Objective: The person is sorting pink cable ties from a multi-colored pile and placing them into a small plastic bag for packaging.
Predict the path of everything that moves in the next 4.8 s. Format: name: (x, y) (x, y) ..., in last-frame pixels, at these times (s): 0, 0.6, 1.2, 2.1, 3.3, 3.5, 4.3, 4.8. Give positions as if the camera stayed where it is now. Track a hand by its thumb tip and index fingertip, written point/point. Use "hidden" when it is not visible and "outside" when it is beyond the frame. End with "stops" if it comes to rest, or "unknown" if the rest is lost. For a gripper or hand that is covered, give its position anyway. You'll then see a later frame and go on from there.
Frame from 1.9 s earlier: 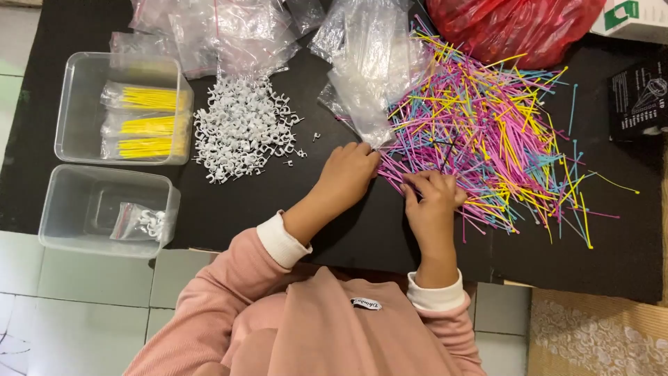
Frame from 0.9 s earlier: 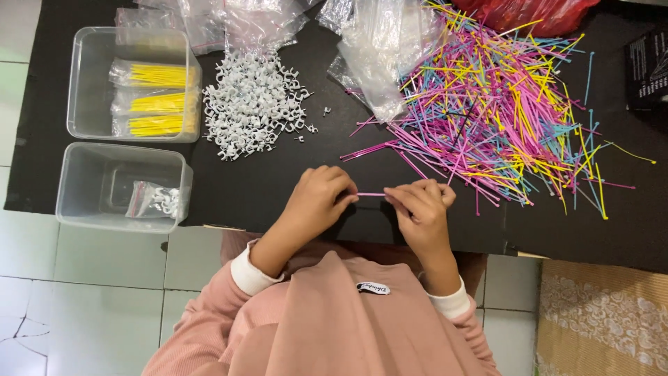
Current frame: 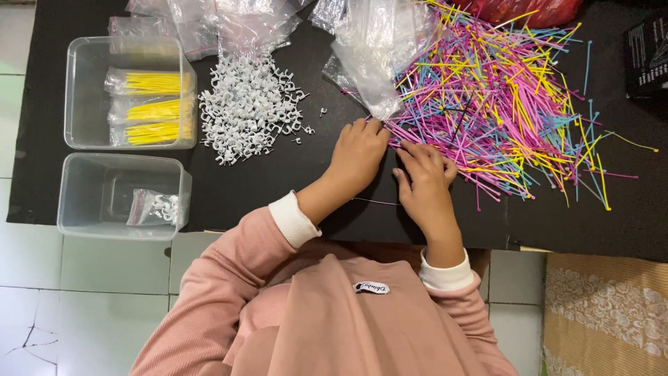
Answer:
pink cable tie: (395, 146) (387, 170) (367, 201) (381, 206) stops
pink cable tie: hidden hidden hidden (415, 167) (382, 203) stops
left hand: (379, 146)/(383, 137) (370, 172)/(372, 171) (352, 213)/(355, 200) (394, 158)/(403, 156) (362, 198)/(363, 190) (383, 164)/(385, 156) (374, 142)/(373, 140) (364, 145)/(364, 143)
right hand: (395, 170)/(398, 153) (395, 173)/(396, 157) (379, 210)/(378, 203) (427, 166)/(430, 169) (401, 190)/(400, 188) (409, 157)/(408, 151) (394, 144)/(391, 143) (388, 152)/(387, 136)

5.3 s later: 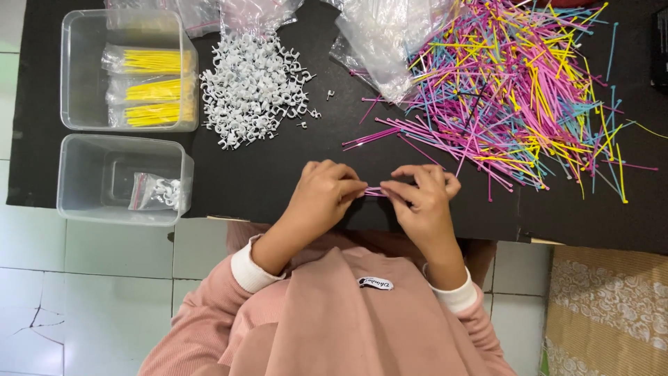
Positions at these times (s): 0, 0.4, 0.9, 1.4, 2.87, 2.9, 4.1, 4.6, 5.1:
pink cable tie: hidden hidden (389, 123) (379, 128) (387, 199) stops
pink cable tie: hidden hidden hidden hidden (437, 123) (439, 124) (388, 145) (398, 152) (398, 152)
left hand: (362, 193)/(363, 190) (349, 187)/(352, 174) (369, 126)/(374, 116) (361, 125)/(358, 126) (406, 132)/(402, 130) (406, 131)/(402, 129) (362, 156)/(358, 155) (380, 130)/(379, 127) (381, 114)/(379, 114)
right hand: (384, 190)/(383, 185) (405, 184)/(401, 177) (401, 152)/(399, 130) (394, 144)/(395, 119) (423, 147)/(424, 142) (423, 146)/(424, 141) (392, 162)/(390, 159) (415, 136)/(414, 131) (412, 133)/(407, 126)

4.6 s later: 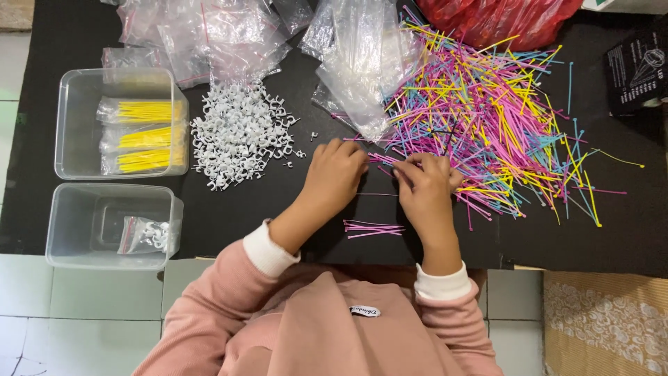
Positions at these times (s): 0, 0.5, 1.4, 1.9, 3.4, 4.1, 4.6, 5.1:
pink cable tie: (384, 160) (380, 155) (371, 198) (371, 198) (371, 198) (377, 198) (387, 201) (387, 201)
pink cable tie: hidden hidden hidden (382, 164) (361, 208) (376, 208) (384, 204) (384, 204)
left hand: (363, 168)/(362, 165) (364, 152)/(362, 153) (338, 207)/(339, 203) (364, 171)/(366, 166) (341, 207)/(343, 204) (356, 202)/(361, 200) (379, 201)/(380, 200) (433, 181)/(433, 182)
right hand: (396, 172)/(395, 168) (394, 169)/(388, 163) (372, 210)/(372, 204) (399, 177)/(396, 164) (375, 208)/(378, 201) (395, 190)/(399, 196) (470, 164)/(467, 160) (440, 190)/(448, 191)

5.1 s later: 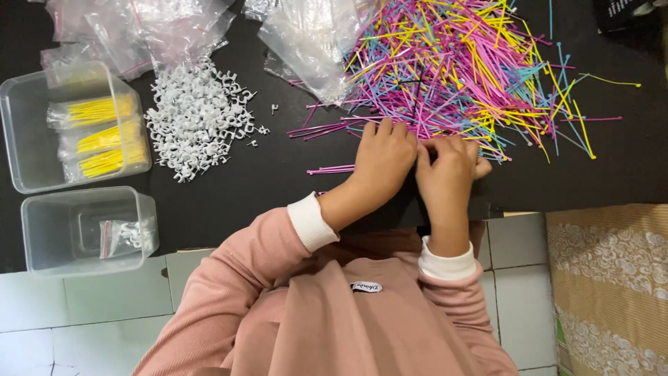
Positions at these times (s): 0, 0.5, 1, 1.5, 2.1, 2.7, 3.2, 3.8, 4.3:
pink cable tie: (420, 141) (418, 142) (351, 154) (334, 181) (332, 182) (332, 182) (332, 182) hidden hidden
pink cable tie: hidden hidden hidden hidden (317, 109) (294, 115) (317, 170) hidden hidden
left hand: (406, 141)/(406, 143) (389, 130)/(405, 106) (326, 145)/(329, 145) (299, 180)/(307, 165) (304, 119)/(304, 111) (265, 124)/(264, 126) (297, 175)/(299, 170) (332, 215)/(327, 180) (333, 205)/(331, 184)
right hand: (418, 150)/(426, 149) (422, 151)/(430, 151) (376, 157)/(374, 158) (346, 178)/(346, 172) (337, 138)/(323, 120) (337, 127)/(321, 104) (338, 166)/(333, 167) (351, 189)/(351, 177) (353, 199)/(357, 185)

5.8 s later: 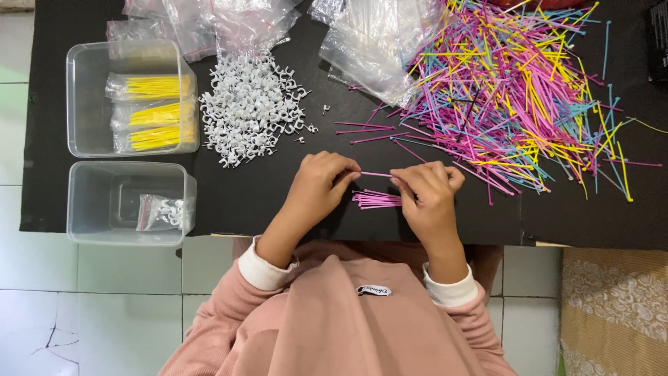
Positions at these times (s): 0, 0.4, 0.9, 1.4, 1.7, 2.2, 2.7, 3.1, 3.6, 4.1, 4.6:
pink cable tie: (377, 174) (381, 176) (391, 176) stops
pink cable tie: hidden hidden (413, 128) (430, 108) (459, 131) (405, 147) (383, 176) (398, 177) hidden hidden hidden
pink cable tie: hidden hidden hidden hidden hidden hidden hidden (466, 171) (468, 172) (470, 163) (434, 178)
left hand: (356, 175)/(357, 171) (364, 174)/(364, 169) (404, 123)/(403, 122) (399, 113)/(403, 107) (430, 147)/(429, 129) (373, 166)/(375, 161) (357, 180)/(361, 171) (395, 171)/(397, 160) (454, 167)/(460, 159) (459, 186)/(459, 175) (426, 185)/(427, 183)
right hand: (392, 178)/(390, 172) (393, 178)/(399, 172) (418, 132)/(422, 130) (450, 105)/(449, 107) (484, 113)/(481, 112) (423, 150)/(444, 131) (394, 184)/(398, 170) (461, 175)/(465, 169) (472, 176)/(477, 180) (475, 166)/(480, 152) (452, 163)/(449, 159)

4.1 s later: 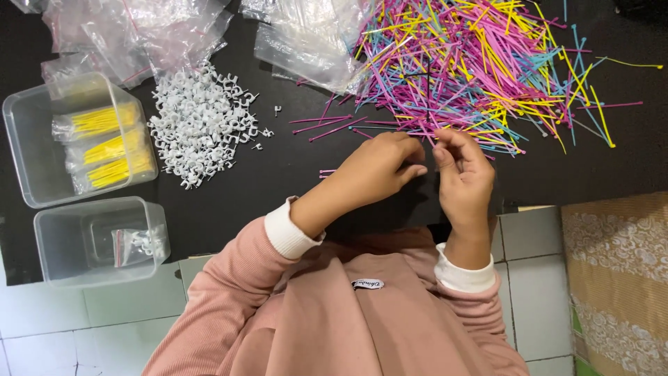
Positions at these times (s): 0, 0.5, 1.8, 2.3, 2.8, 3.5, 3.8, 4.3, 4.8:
pink cable tie: (431, 144) (392, 168) (351, 169) (351, 169) (351, 169) hidden hidden hidden hidden
pink cable tie: hidden hidden hidden (383, 108) (351, 113) (339, 173) (352, 178) stops
small clear plastic bag: hidden hidden (308, 77) (308, 77) (308, 77) (308, 77) (308, 77) (282, 60) (283, 67)
left hand: (422, 170)/(421, 159) (385, 178)/(387, 174) (368, 133)/(369, 126) (363, 120)/(364, 110) (326, 111)/(328, 109) (324, 180)/(326, 177) (348, 152)/(348, 142) (360, 106)/(358, 80) (364, 103)/(369, 78)
right hand: (437, 146)/(439, 131) (406, 150)/(403, 146) (395, 114)/(401, 113) (400, 111)/(403, 110) (386, 117)/(384, 113) (351, 174)/(350, 176) (382, 137)/(378, 136) (388, 80)/(393, 75) (420, 113)/(425, 115)

